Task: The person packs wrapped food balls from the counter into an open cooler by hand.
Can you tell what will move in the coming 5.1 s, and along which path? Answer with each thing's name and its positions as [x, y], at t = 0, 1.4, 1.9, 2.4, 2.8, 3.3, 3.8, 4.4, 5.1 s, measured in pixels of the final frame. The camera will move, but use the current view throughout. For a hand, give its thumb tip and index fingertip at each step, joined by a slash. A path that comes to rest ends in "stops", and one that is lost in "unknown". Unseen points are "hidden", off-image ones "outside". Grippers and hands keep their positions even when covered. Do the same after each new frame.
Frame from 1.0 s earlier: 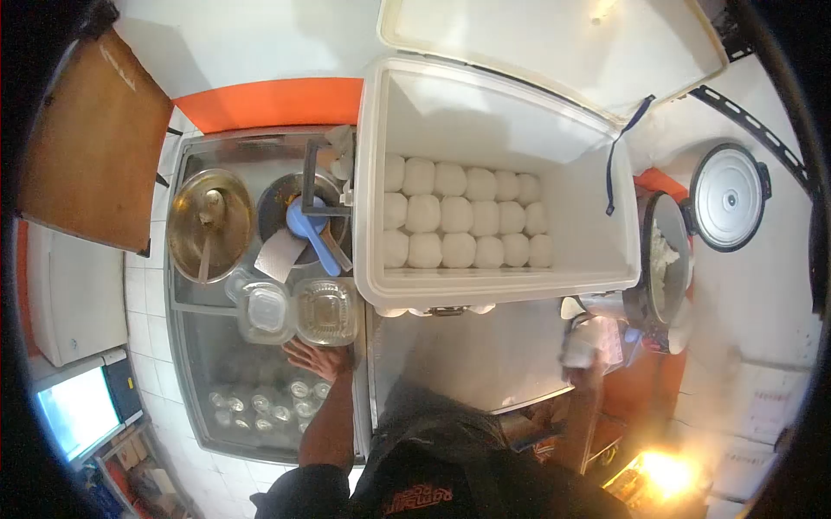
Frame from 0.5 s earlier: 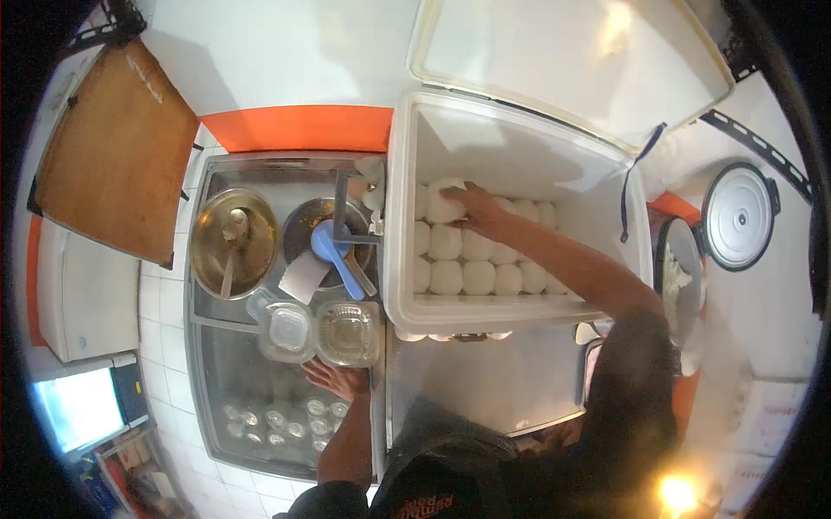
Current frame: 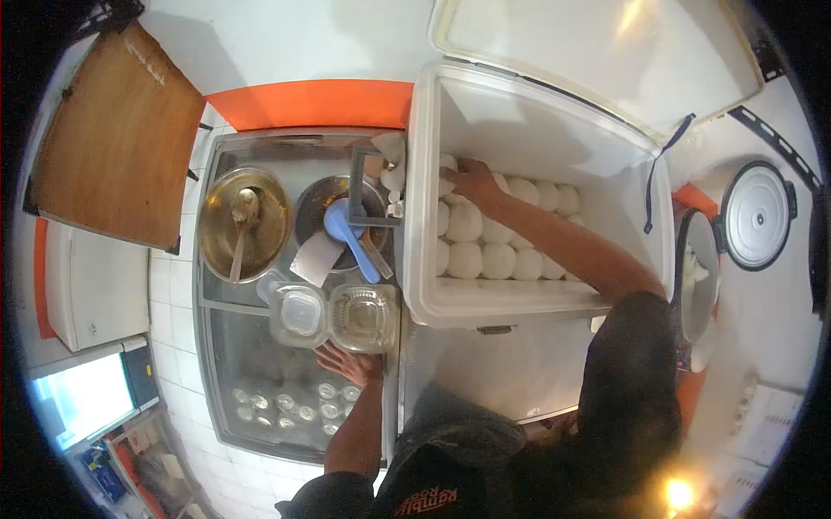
white wrapped food ball: hidden [525, 327] [558, 221] [473, 179] stops
white wrapped food ball: [486, 321] [486, 321] [486, 321] [486, 321] [486, 321] [485, 311] [468, 354] [544, 194] [503, 184]
right hand: [443, 164]/[454, 164] [524, 332]/[537, 316] [573, 214]/[560, 187] [482, 173]/[487, 165] [578, 243]/[573, 224] [469, 309]/[487, 291] [470, 362]/[486, 332] [549, 185]/[542, 171] [508, 168]/[513, 166]

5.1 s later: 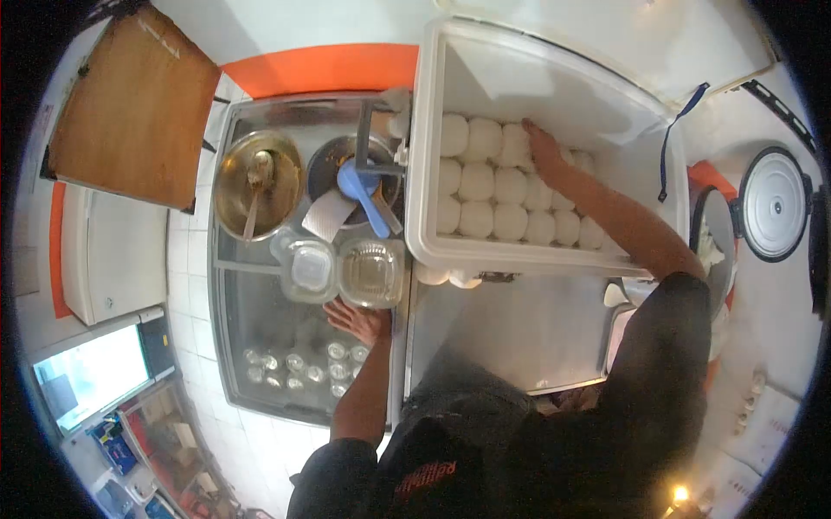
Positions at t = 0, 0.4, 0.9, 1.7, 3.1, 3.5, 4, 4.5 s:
white wrapped food ball: [465, 278] [465, 278] [465, 278] [573, 355] [548, 153] stops
white wrapped food ball: [431, 272] [431, 272] [431, 272] [431, 272] [431, 272] [430, 273] [440, 308] [622, 163]
right hand: [520, 127]/[525, 127] [529, 127]/[532, 130] [495, 282]/[498, 280] [597, 349]/[552, 326] [610, 113]/[592, 110] [440, 275]/[452, 257] [439, 310]/[443, 292] [637, 146]/[619, 142]

